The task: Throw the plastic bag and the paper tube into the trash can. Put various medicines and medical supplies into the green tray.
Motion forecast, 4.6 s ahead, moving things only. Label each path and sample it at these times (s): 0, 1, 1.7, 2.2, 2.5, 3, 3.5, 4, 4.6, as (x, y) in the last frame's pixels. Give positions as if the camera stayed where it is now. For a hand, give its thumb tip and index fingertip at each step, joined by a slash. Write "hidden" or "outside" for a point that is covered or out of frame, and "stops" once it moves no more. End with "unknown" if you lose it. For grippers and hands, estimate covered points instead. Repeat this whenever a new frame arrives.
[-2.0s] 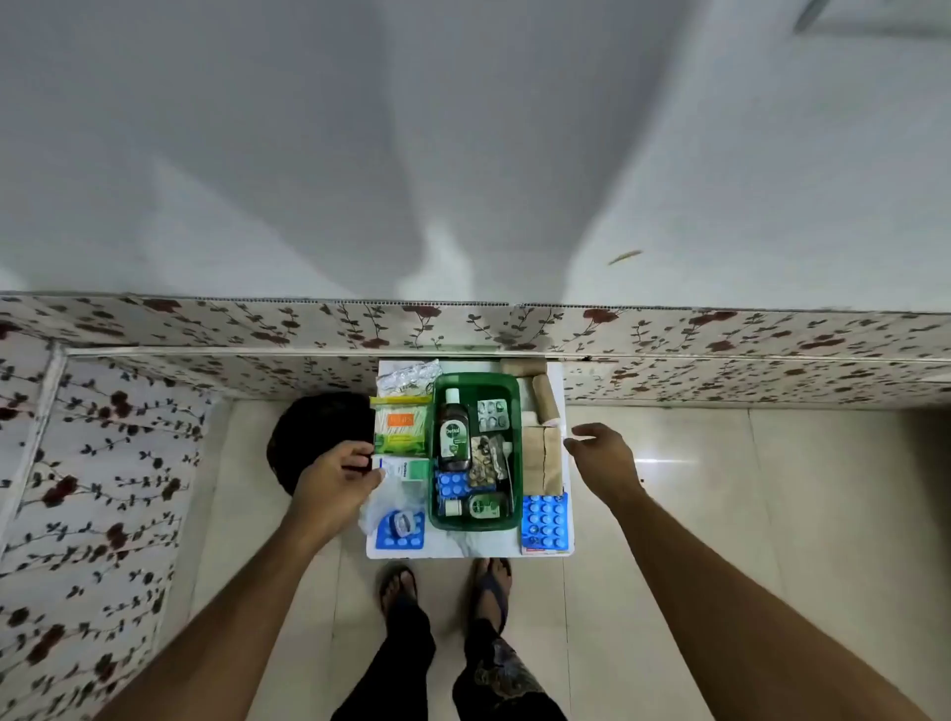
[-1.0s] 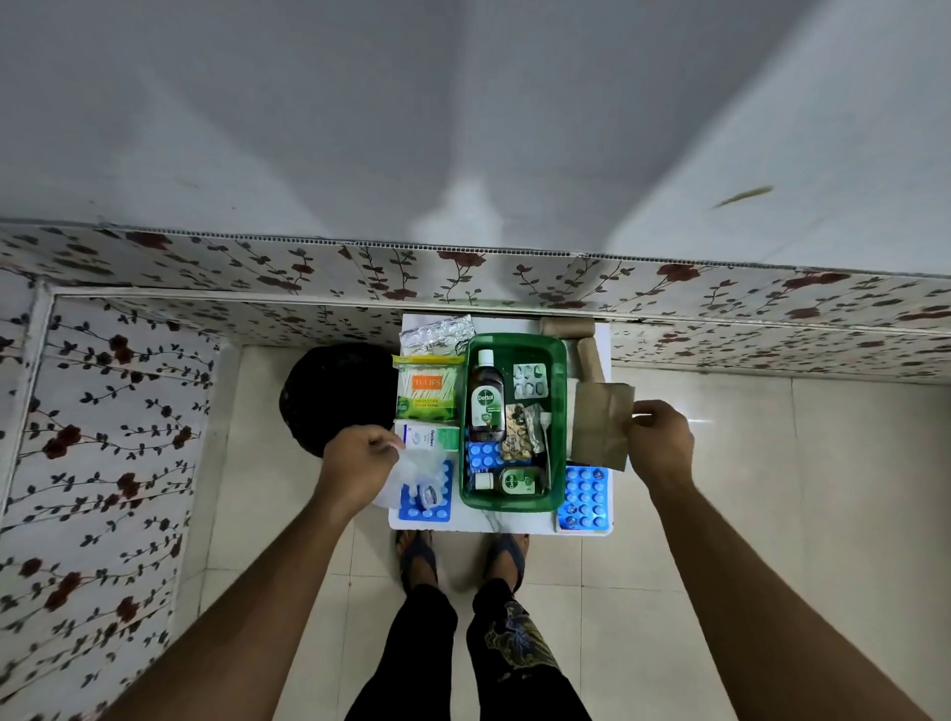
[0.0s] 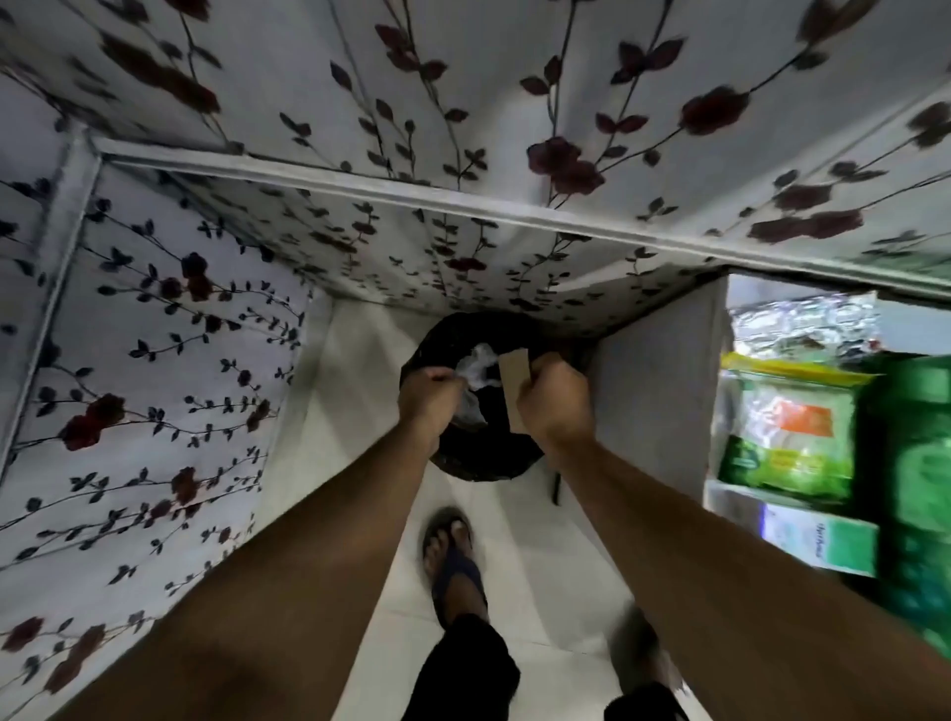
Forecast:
small white and green medicine box: (819, 538) (819, 538) (800, 537) outside outside outside outside outside outside
small roll of medical tape: (834, 676) (834, 676) (834, 676) (834, 676) (834, 676) (834, 676) (834, 676) (834, 676) (805, 663)
left hand: (465, 382)/(460, 376) (819, 583)/(828, 552) (803, 584)/(792, 513) outside outside outside outside (852, 505)/(911, 504) (795, 698)/(791, 617)
right hand: (531, 380)/(530, 384) outside outside outside outside outside outside outside outside

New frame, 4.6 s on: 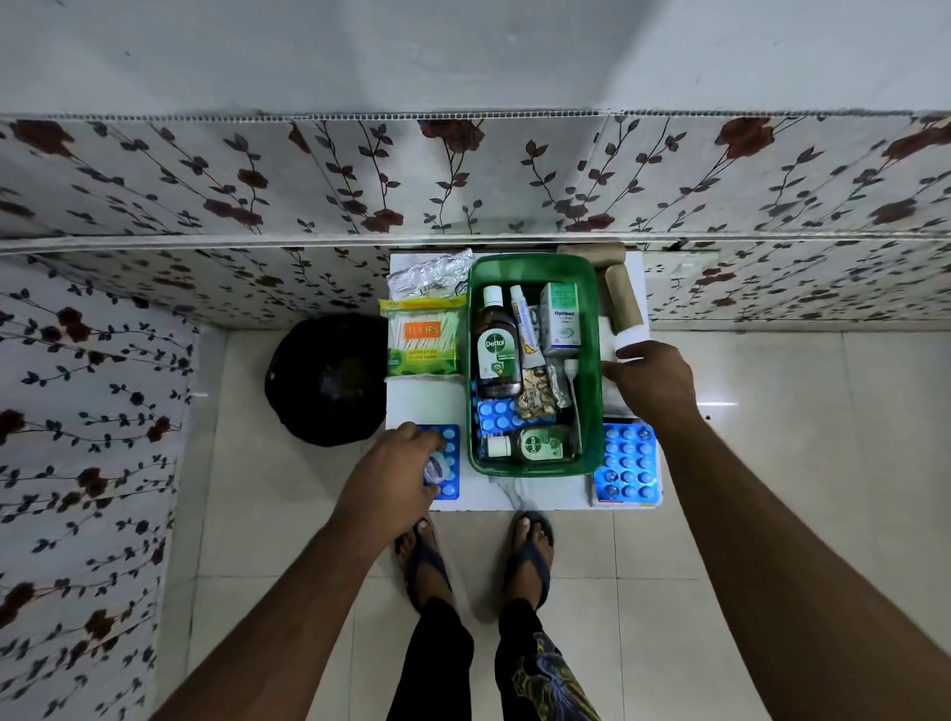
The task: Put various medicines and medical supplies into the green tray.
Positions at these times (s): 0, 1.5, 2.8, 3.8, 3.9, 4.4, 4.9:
small roll of medical tape: (435, 467) hidden (544, 380) (544, 380) (544, 380) (544, 380) hidden
white gauze roll: (609, 364) (493, 316) stops
blue pill blister pack: (438, 461) (438, 461) (432, 402) (551, 423) (559, 422) stops
blue pill blister pack: (626, 464) (626, 464) (676, 426) (628, 387) (603, 388) (511, 421) (507, 414)
left hand: (436, 490)/(441, 448) (403, 400)/(408, 385) (402, 395)/(401, 371) (529, 409)/(548, 350) (487, 380)/(505, 332) (404, 397)/(413, 377) (439, 395)/(423, 296)
right hand: (598, 363)/(615, 356) (502, 322)/(513, 314) (681, 424)/(698, 414) (651, 378)/(655, 367) (614, 382)/(621, 374) (541, 423)/(541, 417) (625, 295)/(641, 295)

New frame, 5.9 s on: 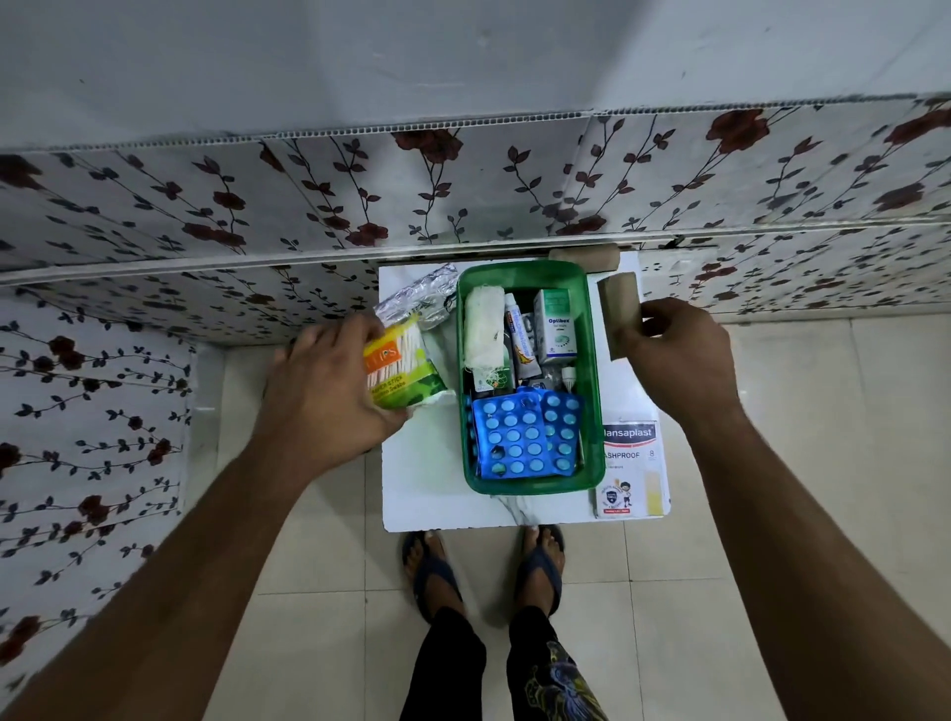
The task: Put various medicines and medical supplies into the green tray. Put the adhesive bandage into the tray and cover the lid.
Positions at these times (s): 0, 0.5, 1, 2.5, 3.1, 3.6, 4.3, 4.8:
green and yellow cotton swab packet: (398, 366) (559, 429) (542, 423) stops
brown bandage roll: (620, 314) (626, 348) (533, 310) (529, 322) stops
brown bandage roll: (584, 259) (584, 259) (584, 259) (598, 257) (651, 280) (578, 295) (581, 317) (581, 317)
silver foil pill strip: (418, 296) (418, 296) (418, 296) (425, 302) (513, 296) (500, 331) (493, 336) (493, 336)
left hand: (421, 417)/(386, 330) (556, 468)/(557, 378) (497, 394)/(499, 361) (427, 341)/(404, 298) (545, 318)/(485, 258) (503, 368)/(489, 302) (465, 347)/(468, 312) (656, 390)/(672, 379)
right hand: (625, 311)/(626, 320) (631, 359)/(636, 343) (542, 297)/(555, 335) (580, 260)/(598, 261) (657, 254)/(651, 294) (572, 289)/(601, 324) (601, 299)/(618, 320) (649, 470)/(669, 458)

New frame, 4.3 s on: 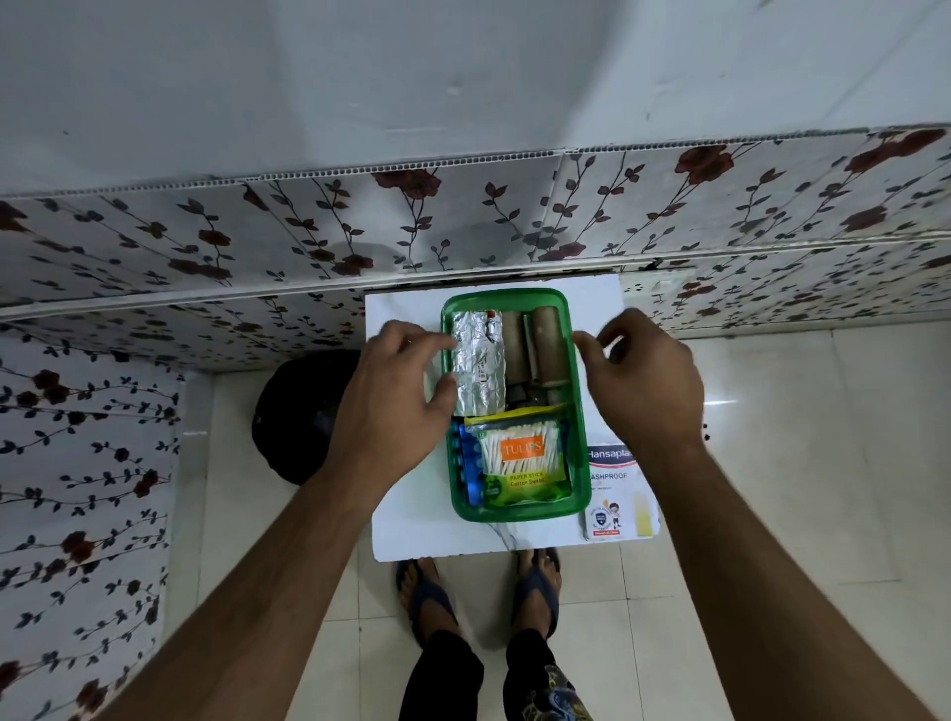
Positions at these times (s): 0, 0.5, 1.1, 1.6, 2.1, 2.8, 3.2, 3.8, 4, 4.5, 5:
Hansaplast adhesive bandage packet: (618, 492) (622, 492) (680, 427) (501, 350) (496, 359) (488, 355) (488, 355) (488, 355) (488, 355) (488, 355) hidden
Hansaplast adhesive bandage packet: hidden hidden (662, 515) (618, 492) (664, 454) (492, 452) (542, 444) (542, 444) (542, 444) (542, 444) hidden
green plastic tray: (516, 404) (516, 404) (516, 404) (516, 404) (516, 404) (516, 404) (516, 403) (559, 391) (580, 398) (495, 405) (513, 412)
green lid with yellow label: hidden hidden hidden hidden hidden hidden hidden (471, 411) (472, 415) (428, 416) (476, 404)
left hand: (450, 376)/(452, 340) (638, 414)/(654, 403) (640, 426)/(648, 336) (483, 357)/(477, 287) (497, 384)/(476, 327) (416, 407)/(417, 369) (434, 402)/(437, 387) (463, 411)/(449, 412) (442, 410)/(433, 424) (455, 391)/(428, 419) (561, 407)/(515, 412)
right hand: (581, 325)/(599, 345) (638, 490)/(658, 477) (690, 435)/(705, 434) (615, 482)/(644, 463) (691, 438)/(693, 434) (512, 441)/(524, 405) (572, 410)/(586, 391) (634, 416)/(622, 407) (652, 426)/(642, 418) (549, 428)/(548, 416) (606, 443)/(571, 421)

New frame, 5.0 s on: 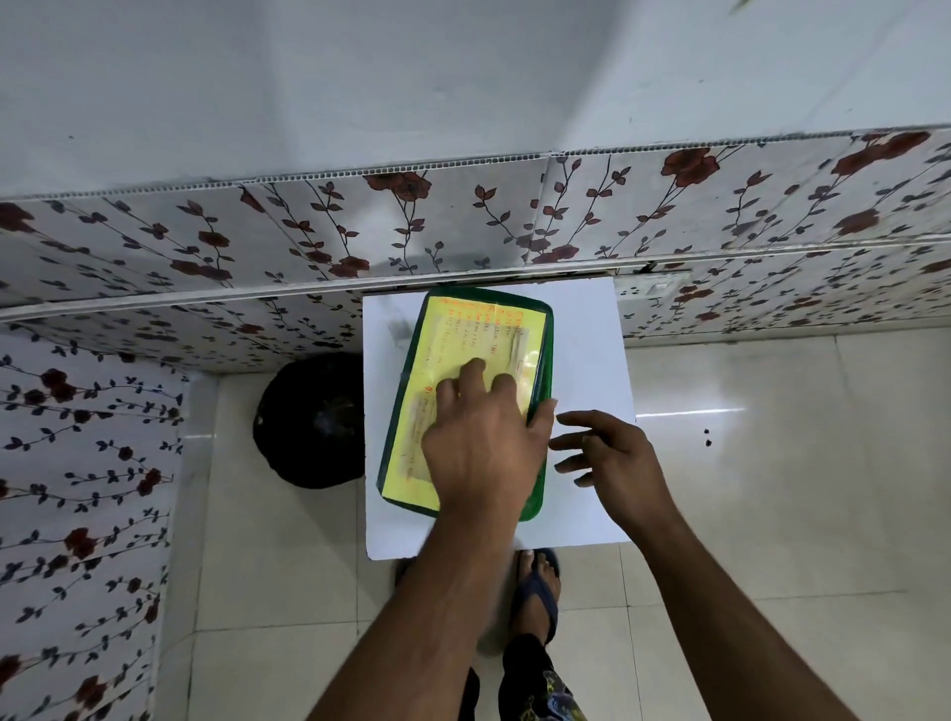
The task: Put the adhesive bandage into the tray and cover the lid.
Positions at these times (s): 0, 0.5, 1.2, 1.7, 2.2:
green lid with yellow label: (465, 403) (484, 406) (495, 415) stops
left hand: (548, 406)/(504, 411) (458, 385)/(436, 350) (440, 303)/(457, 314) (443, 308)/(441, 305) (462, 492)/(450, 431)
right hand: (594, 442)/(559, 421) (538, 395)/(540, 374) (552, 303)/(524, 318) (552, 313)/(534, 321) (522, 502)/(535, 430)

